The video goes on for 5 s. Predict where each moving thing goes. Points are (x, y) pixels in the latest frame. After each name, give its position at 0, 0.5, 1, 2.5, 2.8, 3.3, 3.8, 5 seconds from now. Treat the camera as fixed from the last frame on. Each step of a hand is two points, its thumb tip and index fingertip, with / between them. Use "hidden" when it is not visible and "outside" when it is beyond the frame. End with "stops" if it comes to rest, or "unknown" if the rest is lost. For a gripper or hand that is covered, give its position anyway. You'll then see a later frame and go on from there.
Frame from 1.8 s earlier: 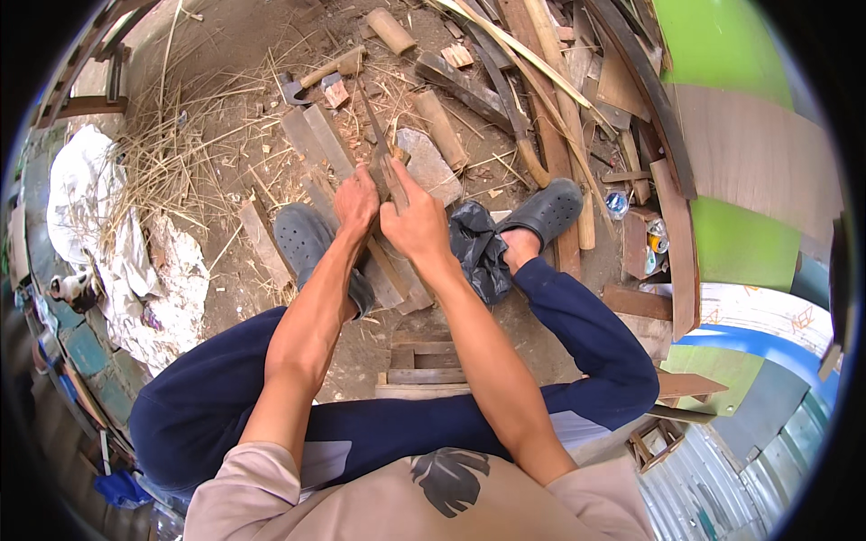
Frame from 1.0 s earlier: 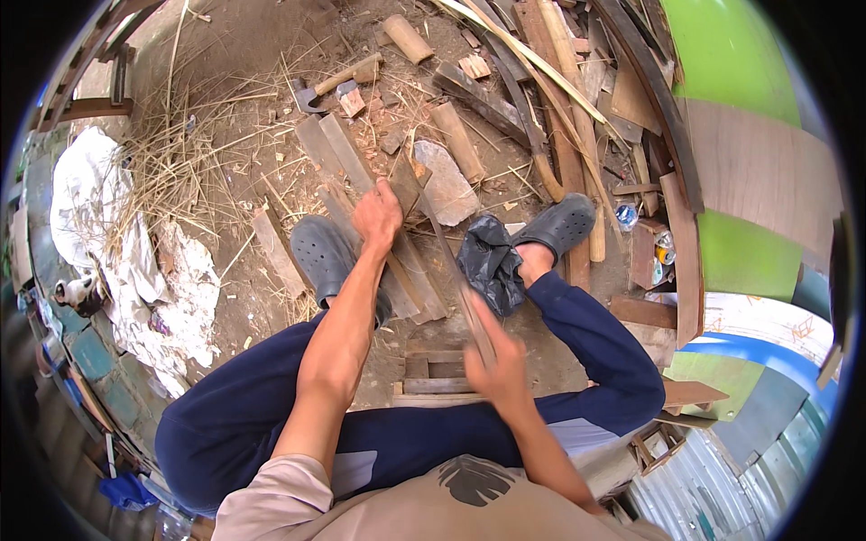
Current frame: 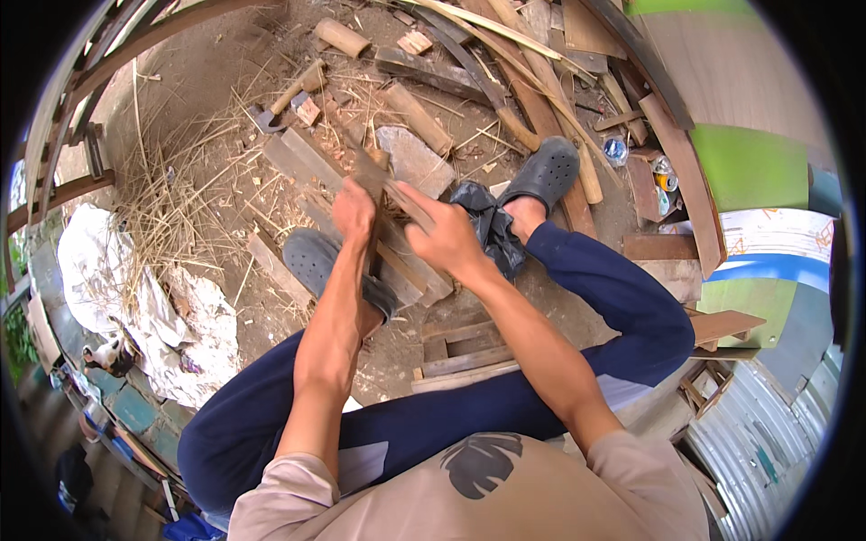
hand saw with wooden handle: (383, 180) (373, 166) (457, 299) (508, 286) (484, 287) (438, 281) (414, 280) (425, 277)
long dark wooden plank: (374, 210) (376, 224) (373, 203) (365, 191) (368, 189) (373, 171) (377, 166) (373, 184)
left hand: (345, 179)/(353, 196) (352, 181)/(358, 201) (348, 165)/(350, 183) (380, 217)/(336, 182) (384, 200)/(343, 188) (369, 153)/(367, 161) (363, 153)/(368, 168) (351, 167)/(358, 181)
right hand: (425, 252)/(410, 204) (413, 243)/(402, 197) (482, 357)/(481, 304) (516, 338)/(530, 296) (509, 343)/(517, 304) (463, 336)/(467, 295) (441, 346)/(447, 288) (449, 344)/(440, 278)

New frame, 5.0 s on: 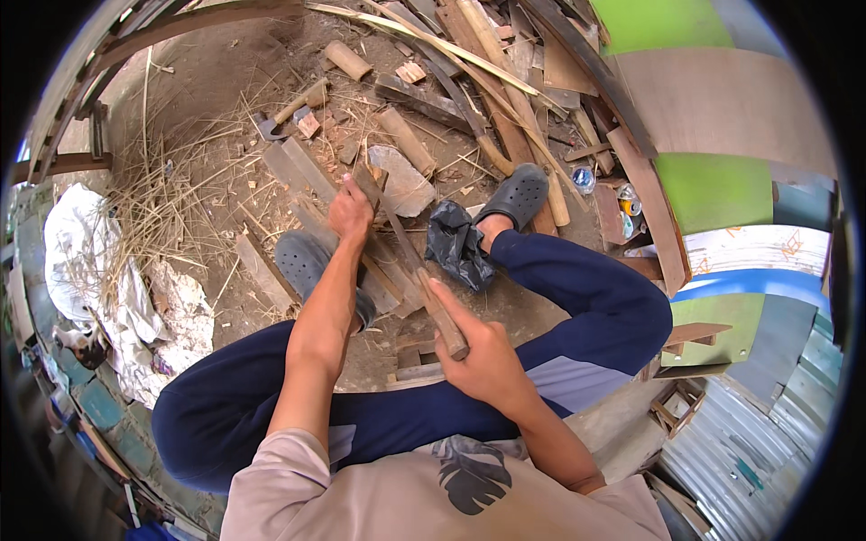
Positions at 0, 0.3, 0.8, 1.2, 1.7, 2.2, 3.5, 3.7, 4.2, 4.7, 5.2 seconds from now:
hand saw with wooden handle: (414, 261) (420, 258) (409, 271) (413, 269) (391, 241) (403, 266) (362, 224) (376, 238) (386, 245) (385, 236) (363, 230)
long dark wooden plank: (367, 192) (371, 215) (362, 229) (346, 212) (343, 196) (352, 194) (347, 282) (348, 292) (334, 280) (326, 300) (309, 306)
left hand: (349, 173)/(352, 189) (371, 208)/(345, 186) (364, 220)/(333, 202) (359, 188)/(346, 195) (349, 178)/(356, 192) (345, 178)/(352, 192) (347, 248)/(309, 221) (342, 248)/(306, 212) (333, 261)/(304, 218) (344, 242)/(324, 215) (284, 266)/(250, 247)
right hand: (432, 325)/(427, 262) (445, 331)/(442, 270) (431, 327)/(425, 278) (440, 324)/(434, 275) (425, 299)/(410, 239) (428, 335)/(418, 268) (390, 272)/(375, 220) (400, 278)/(383, 226) (412, 284)/(399, 233) (414, 276)/(405, 227) (403, 276)/(387, 225)

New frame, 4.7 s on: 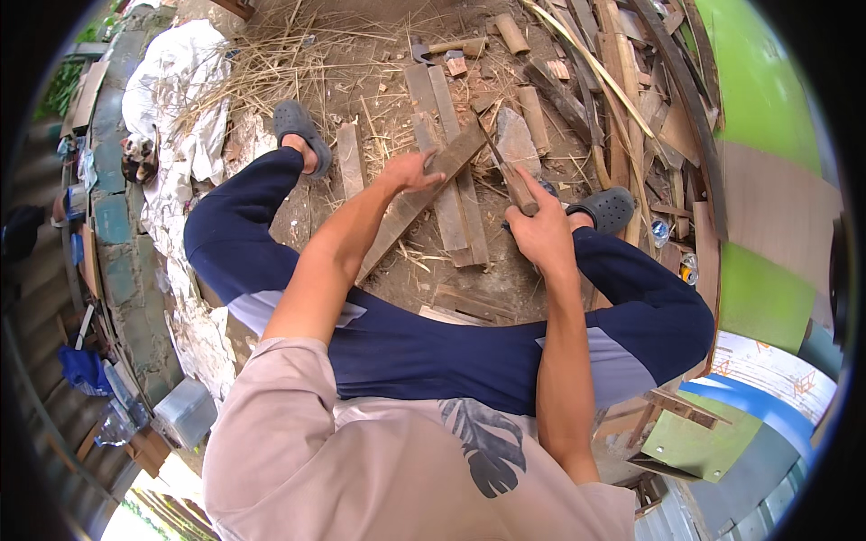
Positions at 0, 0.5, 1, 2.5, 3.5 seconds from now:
hand saw with wooden handle: (502, 165) (487, 151) (489, 153) (478, 174) (470, 167)
long dark wooden plank: (414, 200) (395, 198) stops
short pale wooden board: (350, 161) (346, 167) (338, 224) (334, 222) (352, 253)
left hand: (438, 177)/(429, 148) (364, 178)/(341, 147) (372, 207)/(337, 188) (366, 175)/(349, 175) (370, 215)/(345, 203)
right hand: (512, 209)/(520, 168) (506, 201)/(510, 157) (506, 202)/(511, 164) (483, 217)/(497, 179) (484, 211)/(493, 175)

